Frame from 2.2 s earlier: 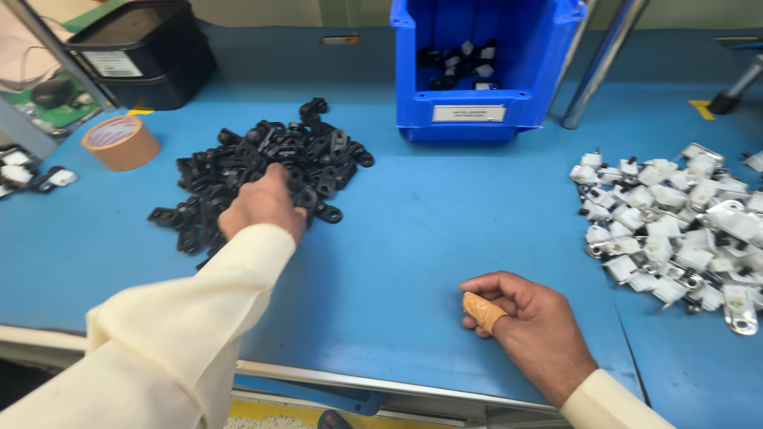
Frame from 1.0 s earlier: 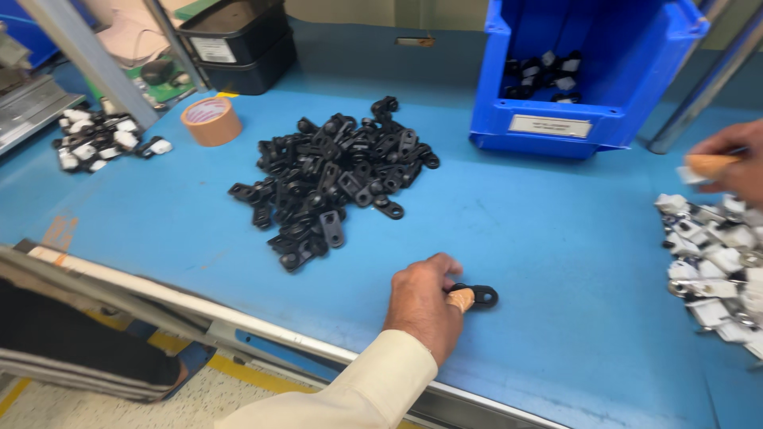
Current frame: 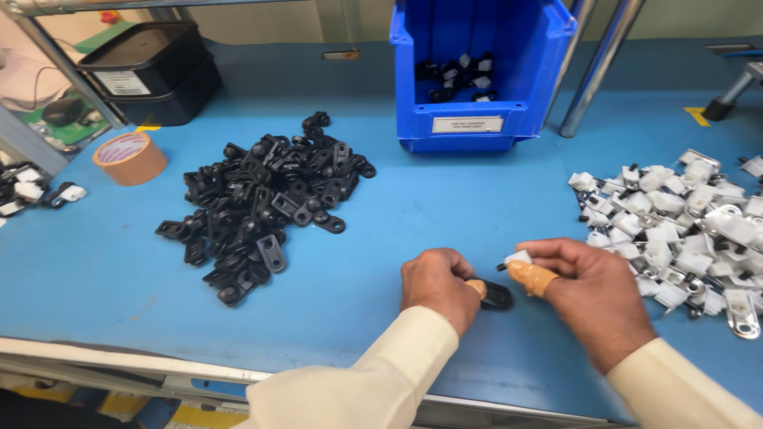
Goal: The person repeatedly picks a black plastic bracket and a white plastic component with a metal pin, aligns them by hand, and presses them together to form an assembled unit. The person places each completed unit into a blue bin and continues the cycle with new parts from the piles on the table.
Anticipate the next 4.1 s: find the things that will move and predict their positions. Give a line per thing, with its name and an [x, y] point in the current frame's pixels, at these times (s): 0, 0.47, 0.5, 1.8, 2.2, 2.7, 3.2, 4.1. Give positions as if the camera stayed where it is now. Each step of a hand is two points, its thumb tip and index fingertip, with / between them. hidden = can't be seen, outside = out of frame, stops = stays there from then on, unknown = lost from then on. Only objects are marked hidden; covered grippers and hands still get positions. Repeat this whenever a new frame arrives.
black plastic bracket: [491, 294] [484, 298] [484, 298] [485, 278] [480, 279] [476, 267] [472, 263] [478, 292]
white component with metal pin: [516, 261] [497, 282] [496, 282] [492, 260] [490, 271] [482, 259] [478, 256] [473, 274]
left hand: [480, 288]/[469, 287] [473, 310]/[455, 311] [473, 310]/[456, 313] [466, 272]/[467, 287] [462, 268]/[472, 282] [467, 283]/[468, 281] [465, 280]/[473, 284] [463, 290]/[466, 288]
right hand: [523, 274]/[518, 255] [502, 295]/[501, 266] [501, 296]/[500, 266] [498, 268]/[488, 254] [496, 276]/[488, 256] [493, 268]/[479, 251] [484, 256]/[472, 248] [480, 261]/[474, 256]

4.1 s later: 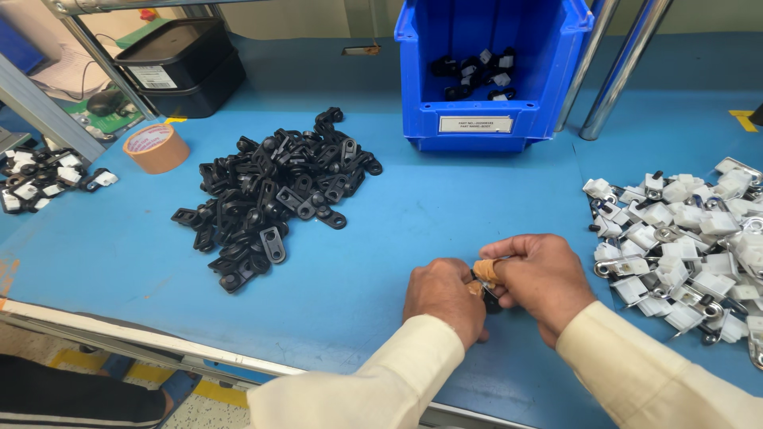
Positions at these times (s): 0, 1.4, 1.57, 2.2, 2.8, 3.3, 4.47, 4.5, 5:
black plastic bracket: [489, 300] [436, 286] [436, 281] [439, 285] [466, 296] [462, 291] [472, 365] [474, 361] [478, 347]
white component with metal pin: [484, 280] [435, 284] [433, 282] [443, 285] [469, 295] [464, 289] [479, 367] [478, 365] [478, 347]
left hand: [471, 297]/[475, 296] [447, 300]/[437, 277] [443, 299]/[433, 274] [453, 301]/[439, 281] [439, 310]/[450, 294] [446, 335]/[451, 308] [470, 396]/[463, 374] [470, 399]/[463, 374] [459, 365]/[452, 359]
right hand: [492, 266]/[485, 260] [460, 285]/[457, 271] [467, 311]/[456, 281] [476, 296]/[468, 291] [509, 277]/[491, 283] [491, 307]/[476, 299] [492, 334]/[480, 339] [494, 330]/[481, 334] [493, 356]/[480, 332]

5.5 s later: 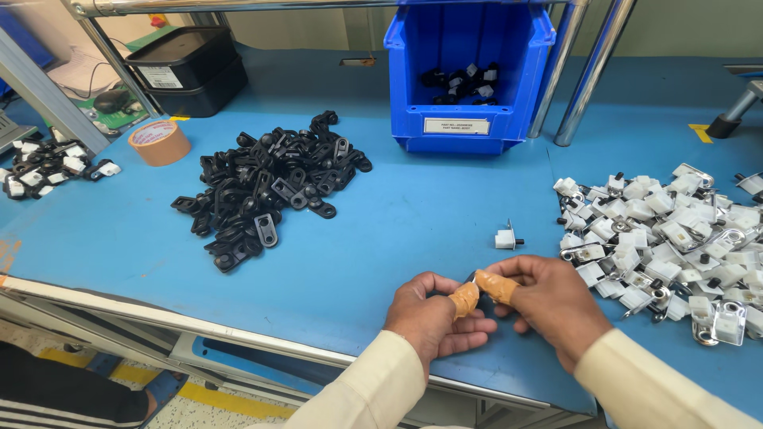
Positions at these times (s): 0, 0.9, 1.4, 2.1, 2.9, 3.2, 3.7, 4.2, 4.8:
black plastic bracket: [476, 290] [450, 272] [454, 278] hidden hidden hidden hidden hidden hidden
white component with metal pin: [475, 282] [450, 271] [458, 274] hidden hidden hidden hidden hidden hidden
black plastic bracket: [322, 207] [322, 207] [322, 207] [322, 207] [315, 198] [364, 227] [356, 230] [364, 229] [446, 258]
white component with metal pin: [505, 238] [505, 238] [505, 238] [505, 238] [514, 251] [499, 252] [512, 264] [485, 257] [463, 250]
left hand: [456, 299]/[461, 292] [443, 281]/[438, 283] [455, 293]/[439, 269] [405, 299]/[402, 288] [284, 184]/[289, 164] [316, 205]/[319, 185] [272, 192]/[280, 166] [311, 183]/[302, 177] [385, 214]/[383, 210]
right hand: [490, 284]/[488, 286] [473, 282]/[459, 270] [474, 265]/[469, 264] [489, 133]/[486, 131] [456, 228]/[478, 216] [451, 234]/[459, 224] [440, 244]/[461, 208] [426, 228]/[443, 210] [420, 222]/[428, 196]

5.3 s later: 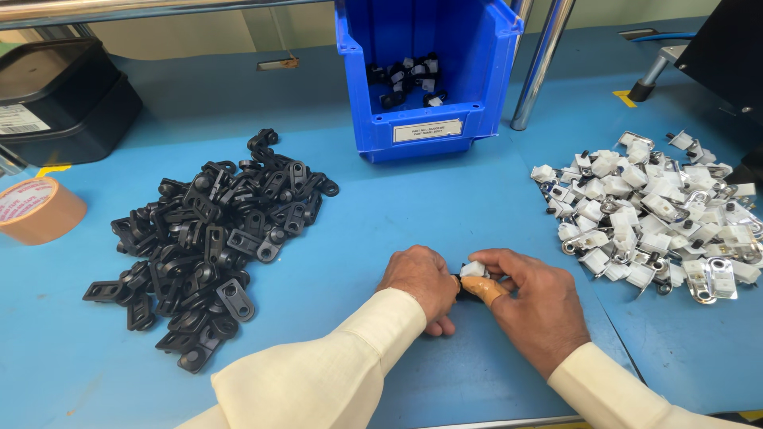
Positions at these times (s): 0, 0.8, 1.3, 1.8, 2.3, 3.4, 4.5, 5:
black plastic bracket: [463, 287] [463, 276] [475, 267] [486, 274] [484, 275] [481, 269] [464, 260] [467, 264]
white component with metal pin: [473, 271] [473, 271] [484, 254] [488, 251] [489, 250] [487, 239] [468, 230] [464, 231]
left hand: [445, 285]/[450, 295] [455, 296]/[454, 291] [467, 286]/[464, 283] [459, 266]/[464, 266] [456, 277]/[456, 270] [450, 260]/[455, 270] [443, 247]/[451, 259] [432, 257]/[447, 260]
right hand: [485, 287]/[477, 256] [489, 280]/[468, 257] [500, 269]/[474, 248] [485, 261]/[477, 244] [487, 266]/[480, 241] [482, 264]/[476, 246] [489, 258]/[461, 241] [473, 256]/[464, 245]

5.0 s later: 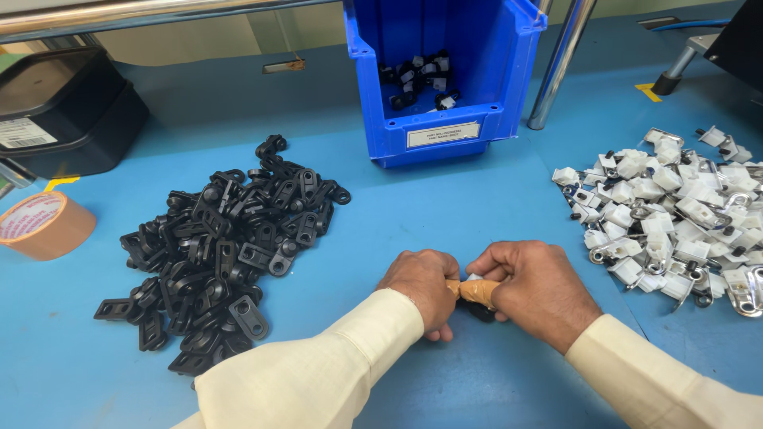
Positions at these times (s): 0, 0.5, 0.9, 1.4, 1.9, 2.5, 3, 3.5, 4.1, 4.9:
black plastic bracket: [478, 307] [477, 305] [476, 297] [480, 302] [485, 304] [464, 293] [469, 299] [469, 311] [457, 305] [460, 310]
white component with metal pin: [475, 280] [474, 277] [473, 280] [479, 277] [485, 290] [472, 289] [481, 291] [477, 297] [467, 294] [463, 295]
left hand: [441, 294]/[457, 297] [443, 288]/[455, 297] [453, 305]/[459, 307] [456, 286]/[468, 301] [468, 310]/[472, 307] [474, 311]/[460, 279] [484, 322]/[467, 291] [469, 316]/[467, 299] [458, 325]/[454, 299] [446, 309]/[436, 284]
right hand: [485, 291]/[475, 277] [472, 283]/[474, 269] [481, 279]/[474, 269] [479, 281]/[477, 263] [495, 279]/[486, 279] [485, 307]/[481, 286] [492, 308]/[483, 289] [486, 301]/[477, 292] [485, 305]/[470, 278] [470, 303]/[463, 285]

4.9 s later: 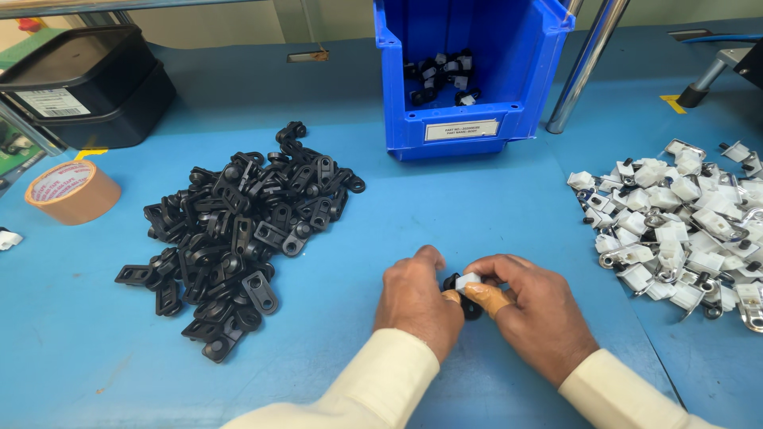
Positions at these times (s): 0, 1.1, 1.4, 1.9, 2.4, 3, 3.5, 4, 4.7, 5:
black plastic bracket: [463, 298] [462, 299] [463, 296] [462, 294] [462, 294] [451, 298] [464, 303] [449, 297] [462, 315] [456, 320]
white component with metal pin: [467, 282] [457, 279] [456, 279] [457, 271] [456, 276] [457, 278] [464, 294] [448, 293] [461, 313] [454, 316]
left hand: [449, 296]/[442, 270] [438, 294]/[431, 304] [433, 283]/[440, 288] [437, 277]/[439, 287] [442, 305]/[444, 304] [435, 290]/[445, 302] [450, 316]/[453, 309] [449, 314]/[440, 279] [464, 334]/[458, 299] [457, 338]/[456, 300]
right hand: [473, 291]/[468, 273] [455, 286]/[451, 271] [462, 284]/[451, 272] [466, 283]/[450, 261] [457, 275]/[448, 262] [468, 292]/[454, 264] [469, 277]/[466, 278] [474, 284]/[464, 283] [492, 319]/[474, 311] [496, 337]/[479, 309]

